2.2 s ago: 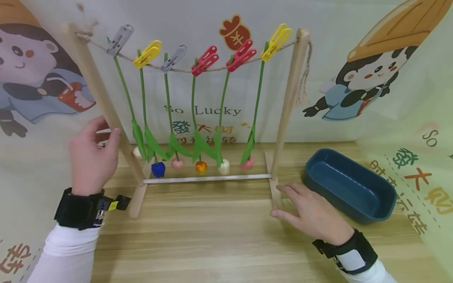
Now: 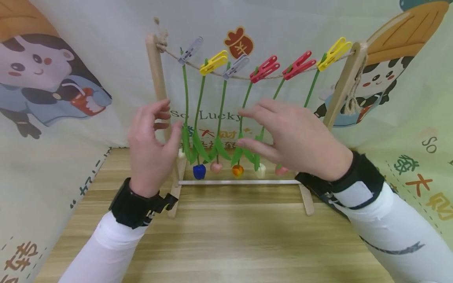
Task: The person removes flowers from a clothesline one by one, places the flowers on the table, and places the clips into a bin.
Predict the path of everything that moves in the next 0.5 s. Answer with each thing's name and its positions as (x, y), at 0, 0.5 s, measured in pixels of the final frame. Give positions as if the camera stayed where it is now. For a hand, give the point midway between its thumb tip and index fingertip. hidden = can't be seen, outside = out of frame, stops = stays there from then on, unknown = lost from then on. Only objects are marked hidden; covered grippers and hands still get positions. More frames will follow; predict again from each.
left hand: (174, 114) (187, 107)
right hand: (232, 132) (196, 43)

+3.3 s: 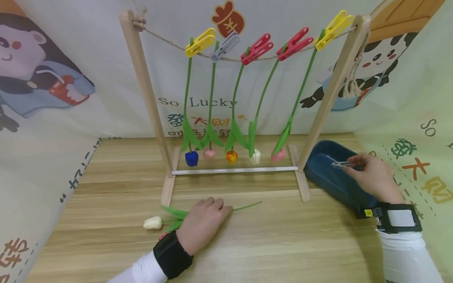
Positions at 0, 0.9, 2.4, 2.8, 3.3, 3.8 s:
blue tulip: (188, 133) (188, 133) (188, 133) (188, 133) (188, 141) (191, 142)
gray clothespin: (341, 164) (337, 178) hidden hidden hidden hidden
left hand: (221, 208) (217, 211) (184, 109) (183, 87) (187, 84) (187, 85)
right hand: (332, 164) (331, 179) (281, 106) (226, 52) (202, 45) (203, 41)

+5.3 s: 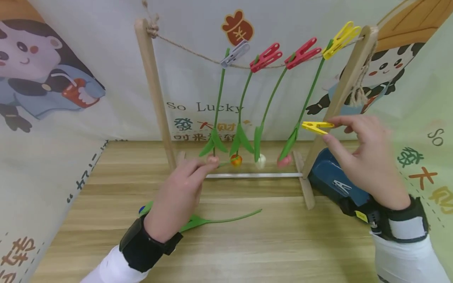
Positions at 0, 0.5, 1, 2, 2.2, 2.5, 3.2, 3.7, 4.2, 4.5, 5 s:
blue tulip: (151, 206) (170, 210) (177, 221) (177, 227) (181, 231) stops
yellow clothespin: (317, 127) (350, 156) (359, 180) (353, 187) stops
left hand: (205, 168) (215, 195) (224, 211) (224, 215) (224, 210) (221, 189) (207, 126) (207, 95) (215, 92) (218, 94) (215, 98)
right hand: (314, 131) (341, 156) (351, 178) (348, 184) (346, 176) (339, 161) (301, 127) (261, 70) (235, 55) (236, 57) (241, 48)

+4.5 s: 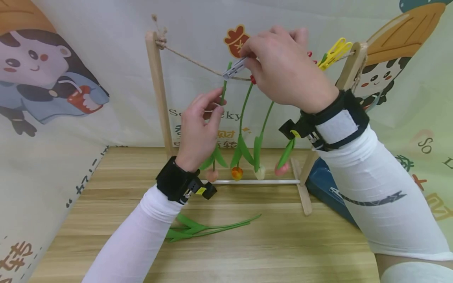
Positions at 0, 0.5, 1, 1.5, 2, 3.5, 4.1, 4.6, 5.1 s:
pale pink tulip: (216, 149) (213, 151) (204, 155) (214, 143) (192, 185) (182, 238) stops
gray clothespin: (236, 68) (241, 61) (260, 65) (292, 105) (328, 138) (336, 186) hidden hidden hidden
left hand: (220, 102) (217, 105) (214, 115) (212, 142) (212, 172) (223, 224) (223, 209) (222, 183) (224, 153)
right hand: (238, 68) (243, 60) (263, 66) (293, 111) (323, 142) (325, 183) (326, 175) (323, 153) (307, 114)

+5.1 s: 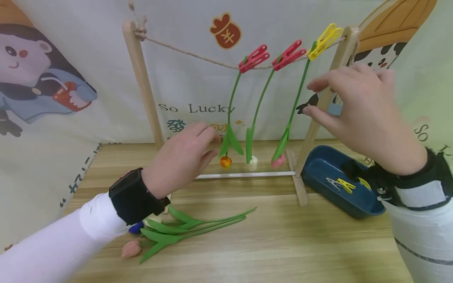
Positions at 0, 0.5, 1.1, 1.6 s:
left hand: (214, 148) (224, 105) (231, 95) (226, 99)
right hand: (297, 105) (259, 62) stops

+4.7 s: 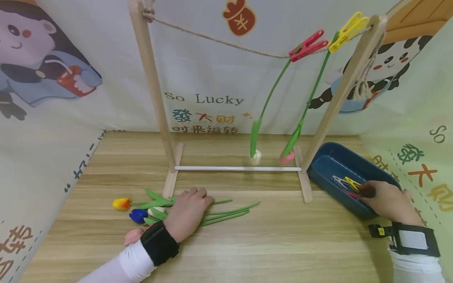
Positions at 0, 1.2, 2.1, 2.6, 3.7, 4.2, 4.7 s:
orange tulip: (161, 202) (196, 208) stops
white tulip: (256, 128) (256, 128) (256, 128) (254, 133) (220, 145) (193, 144) (163, 173)
red clothespin: (309, 46) (309, 46) (309, 46) (305, 50) (313, 71) (335, 114) (353, 146)
left hand: (204, 199) (220, 128) (263, 82) (270, 86) (243, 109) (215, 134) (191, 158)
right hand: (344, 190) (345, 113) (307, 47) (308, 49) (318, 74) (331, 121) (342, 149)

